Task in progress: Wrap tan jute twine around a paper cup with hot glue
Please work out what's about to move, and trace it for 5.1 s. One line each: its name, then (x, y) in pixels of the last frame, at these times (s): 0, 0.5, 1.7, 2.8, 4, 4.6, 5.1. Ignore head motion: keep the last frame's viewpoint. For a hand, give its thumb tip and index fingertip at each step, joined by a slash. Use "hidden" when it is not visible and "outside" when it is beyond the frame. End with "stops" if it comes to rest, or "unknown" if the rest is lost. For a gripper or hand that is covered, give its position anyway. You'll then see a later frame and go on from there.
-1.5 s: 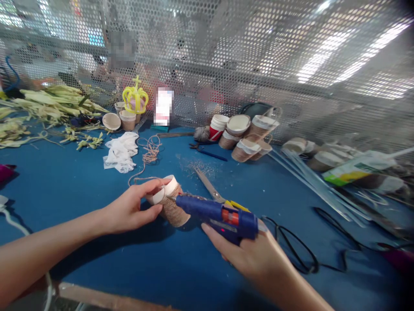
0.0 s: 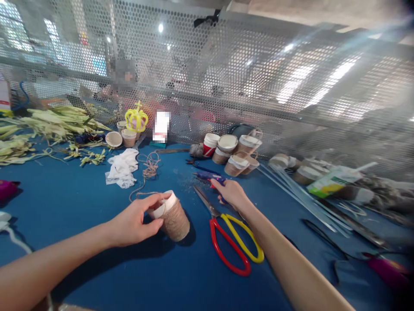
twine-wrapped paper cup: (173, 217) (174, 222) (173, 217) (171, 217) (179, 203) (182, 206) (179, 211)
loose tan jute twine: (148, 172) hidden (157, 176) (157, 176) (151, 176) (151, 175) (152, 171)
left hand: (161, 220)/(172, 195) (161, 222)/(172, 212) (160, 219)/(172, 198) (162, 225)/(171, 200) (151, 186)/(149, 193) (151, 181)/(142, 197) (158, 199)/(159, 192)

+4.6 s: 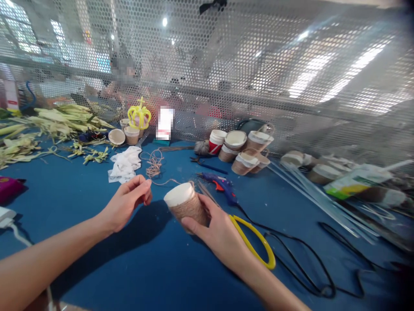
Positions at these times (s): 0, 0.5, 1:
twine-wrapped paper cup: (186, 206) (183, 211) (174, 219)
left hand: (153, 180)/(144, 196) (161, 199)/(162, 192) (168, 223)/(168, 222)
right hand: (183, 217)/(189, 195) (177, 224)/(185, 197) (212, 190)/(212, 185)

